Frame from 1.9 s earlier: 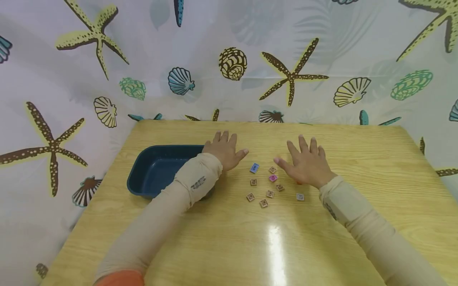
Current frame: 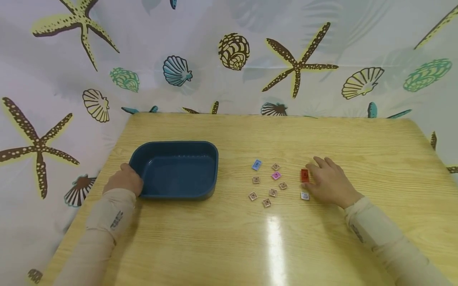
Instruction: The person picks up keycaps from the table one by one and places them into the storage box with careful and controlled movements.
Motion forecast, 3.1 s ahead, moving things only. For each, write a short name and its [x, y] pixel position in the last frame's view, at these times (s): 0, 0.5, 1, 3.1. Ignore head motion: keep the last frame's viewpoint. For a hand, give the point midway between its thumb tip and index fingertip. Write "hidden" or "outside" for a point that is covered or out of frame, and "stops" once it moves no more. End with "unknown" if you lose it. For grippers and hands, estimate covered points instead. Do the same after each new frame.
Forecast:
red keycap: [305, 175] [305, 174] [283, 157] [186, 173]
right hand: [302, 174] [300, 174] [280, 158] [256, 168]

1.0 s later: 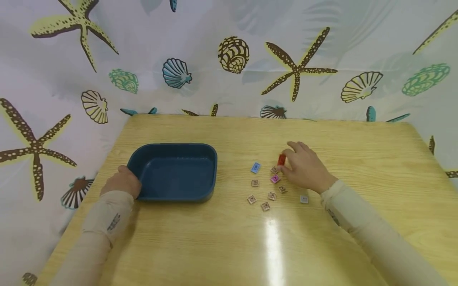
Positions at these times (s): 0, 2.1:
red keycap: [282, 160] [184, 175]
right hand: [279, 161] [255, 171]

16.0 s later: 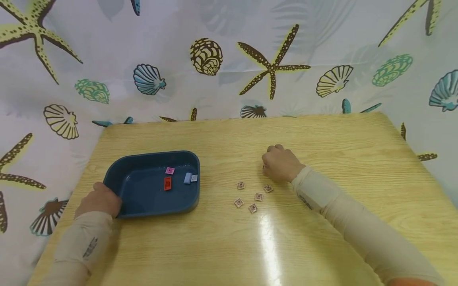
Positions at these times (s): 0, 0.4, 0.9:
right hand: [266, 168] [230, 166] [187, 173]

